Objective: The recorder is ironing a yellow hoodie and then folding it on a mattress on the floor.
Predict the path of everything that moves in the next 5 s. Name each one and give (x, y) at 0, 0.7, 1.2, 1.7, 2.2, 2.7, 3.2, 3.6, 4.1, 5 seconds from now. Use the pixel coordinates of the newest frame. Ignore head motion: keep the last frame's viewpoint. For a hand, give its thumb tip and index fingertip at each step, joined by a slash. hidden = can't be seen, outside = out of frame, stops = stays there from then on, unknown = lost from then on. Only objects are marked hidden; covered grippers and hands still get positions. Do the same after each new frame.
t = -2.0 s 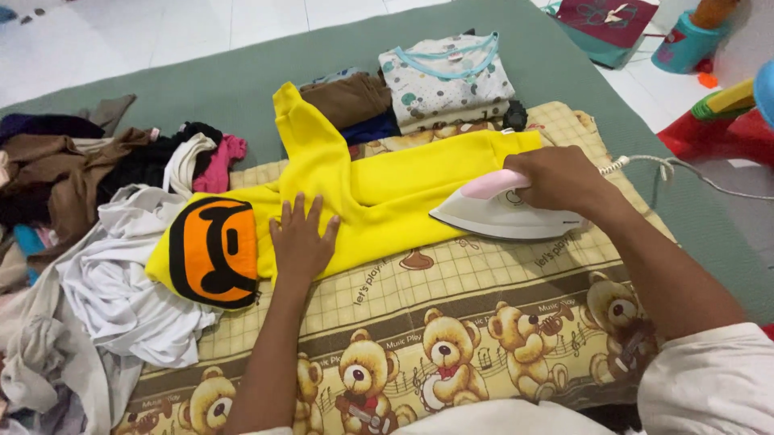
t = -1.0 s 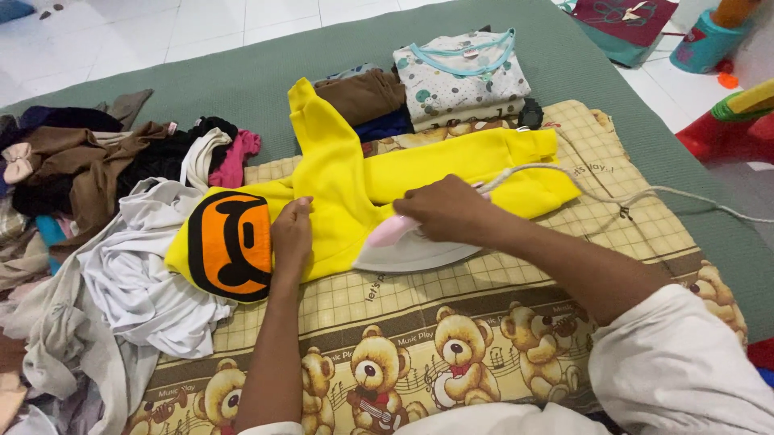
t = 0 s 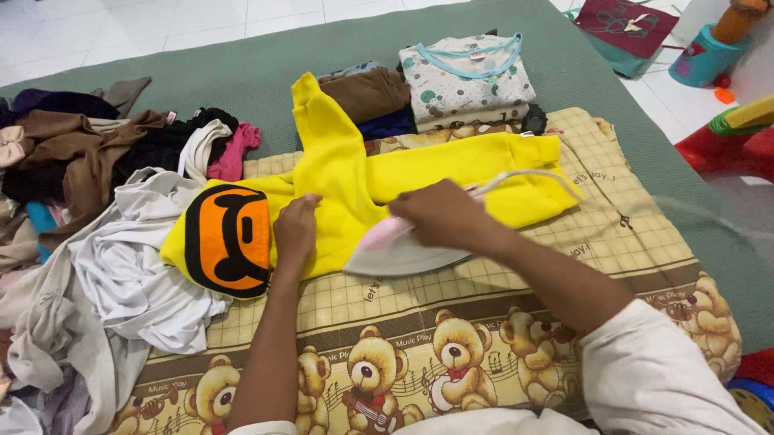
pink and white iron: (409, 248) (493, 210) (451, 227) (398, 249) (531, 206) (408, 243) (424, 237) (533, 202) (469, 221) (469, 216)
left hand: (312, 198)/(319, 199) (312, 199)/(315, 202) (296, 192)/(311, 197) (281, 190)/(306, 191) (294, 193)/(311, 196) (276, 190)/(307, 190) (291, 191)/(314, 194) (304, 194)/(317, 195) (308, 193)/(318, 194) (289, 193)/(313, 196)
right hand: (415, 227)/(402, 216) (499, 196)/(492, 183) (461, 208)/(447, 196) (406, 227)/(392, 215) (546, 189)/(533, 174) (414, 224)/(400, 212) (428, 214)/(415, 203) (551, 189)/(540, 174) (478, 203)/(466, 191) (477, 198)/(469, 186)

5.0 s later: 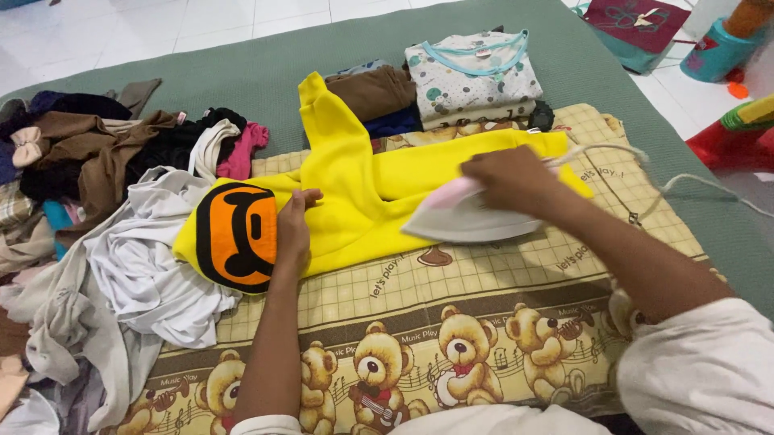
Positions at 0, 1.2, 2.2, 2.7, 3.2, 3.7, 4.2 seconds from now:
pink and white iron: (474, 213) (401, 249) (459, 219) (397, 245) (527, 201) (484, 212) (396, 246)
left hand: (295, 190)/(319, 193) (301, 190)/(322, 193) (310, 191)/(324, 193) stops
right hand: (483, 195)/(475, 183) (402, 225)/(392, 216) (468, 201)/(459, 189) (400, 223)/(390, 212) (537, 185)/(530, 171) (490, 194)/(481, 182) (399, 225)/(385, 213)

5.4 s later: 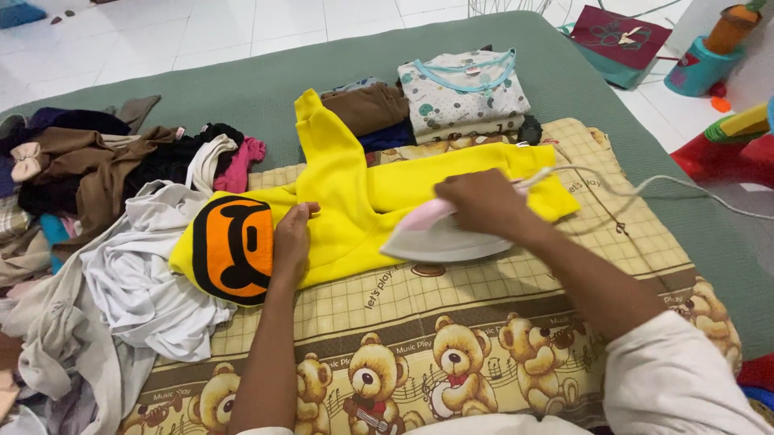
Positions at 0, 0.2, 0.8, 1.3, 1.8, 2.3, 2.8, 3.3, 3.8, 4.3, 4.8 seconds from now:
pink and white iron: (449, 233) (388, 255) (480, 219) (601, 211) (680, 196) (656, 200) (674, 196) stops
left hand: (303, 207)/(317, 207) (301, 207)/(315, 208) (301, 206)/(316, 207) (314, 206)/(320, 207) (319, 192)/(311, 192) (317, 153)/(305, 167) (315, 156)/(299, 165) (337, 138)/(334, 116) (429, 247)/(438, 231) (327, 256)/(328, 229) (342, 272)/(342, 255)
right hand: (454, 214)/(446, 203) (393, 236)/(380, 225) (487, 204)/(480, 191) (606, 201)/(605, 182) (694, 193)/(707, 168) (668, 198)/(663, 167) (585, 186)/(577, 162) (485, 241)/(475, 230) (513, 172)/(496, 172) (513, 157)/(525, 121) (524, 202)/(533, 165)

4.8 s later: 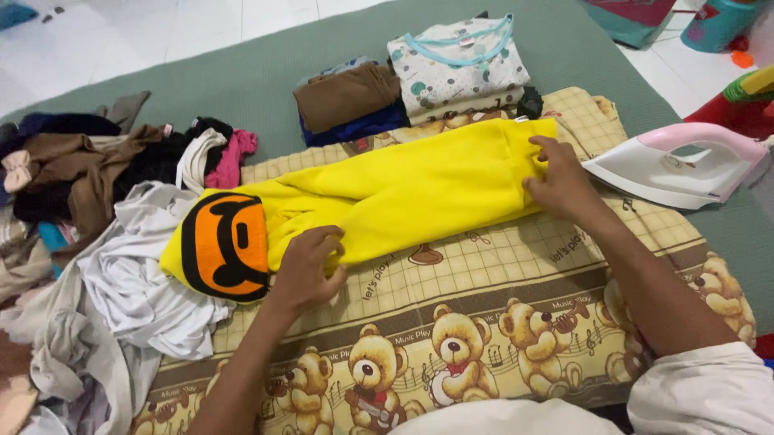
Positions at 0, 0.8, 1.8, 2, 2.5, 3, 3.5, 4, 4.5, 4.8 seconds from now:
pink and white iron: (677, 166) (677, 166) (677, 166) (677, 166) (677, 166) (677, 166) (677, 166) (677, 166) (656, 168) (686, 124)
left hand: (340, 261)/(339, 244) (387, 224)/(390, 208) (400, 234)/(398, 207) (417, 257)/(405, 243) (390, 172)/(381, 168) (427, 203)/(418, 171) (417, 212)/(408, 176) (407, 217)/(397, 177) (468, 231)/(461, 184) (468, 228)/(466, 188)
right hand: (525, 179)/(533, 140) (423, 29)/(429, 26) (440, 52)/(442, 31) (504, 120)/(498, 98) (440, 205)/(434, 170) (430, 215)/(427, 177) (480, 195)/(482, 160) (565, 171)/(573, 130) (663, 150)/(691, 138) (702, 103)/(722, 104)

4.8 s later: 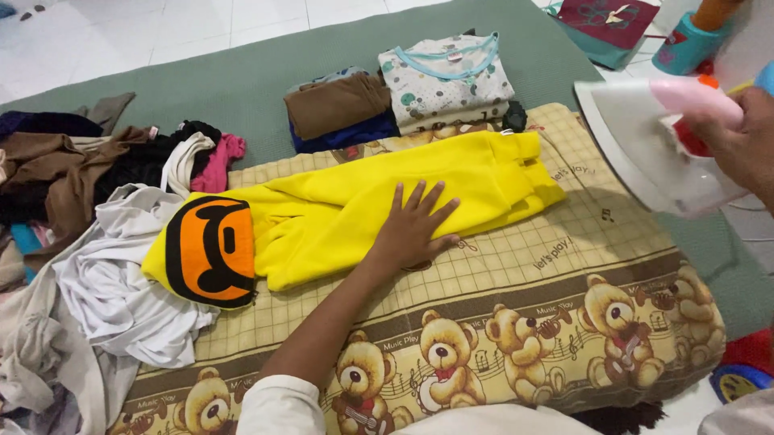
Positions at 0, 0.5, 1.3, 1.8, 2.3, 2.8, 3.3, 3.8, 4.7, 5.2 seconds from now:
pink and white iron: (668, 143) (476, 181) (470, 206) (468, 186) (483, 209) (482, 183) (489, 190) (491, 196) (481, 178) (494, 204)
left hand: (458, 241)/(456, 201) (409, 238)/(405, 210) (360, 238)/(351, 203) stops
right hand: (682, 122)/(701, 123) (481, 150)/(480, 122) (474, 167)/(468, 141) (461, 141)/(459, 120) (481, 167)/(475, 142) (468, 146)/(468, 121) (473, 155)/(472, 126) (478, 162)/(477, 132) (467, 142)/(469, 115) (484, 174)/(485, 143)

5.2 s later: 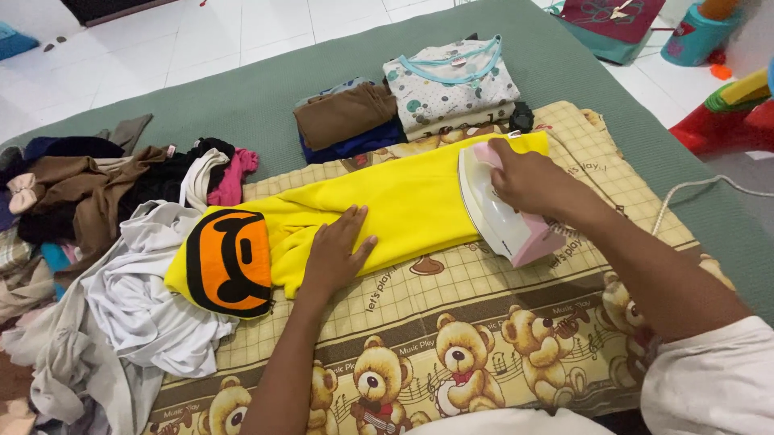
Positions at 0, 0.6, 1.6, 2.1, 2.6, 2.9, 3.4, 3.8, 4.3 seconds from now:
pink and white iron: (507, 203) (499, 191) (416, 212) (434, 251) (415, 209) (429, 238) (414, 209) (428, 245) (416, 208)
right hand: (492, 173)/(492, 142) (486, 159)/(487, 131) (391, 176)/(387, 150) (413, 227)/(409, 199) (390, 175)/(386, 149) (405, 211)/(403, 181) (386, 176)/(382, 149) (404, 219)/(400, 189) (390, 174)/(389, 149)

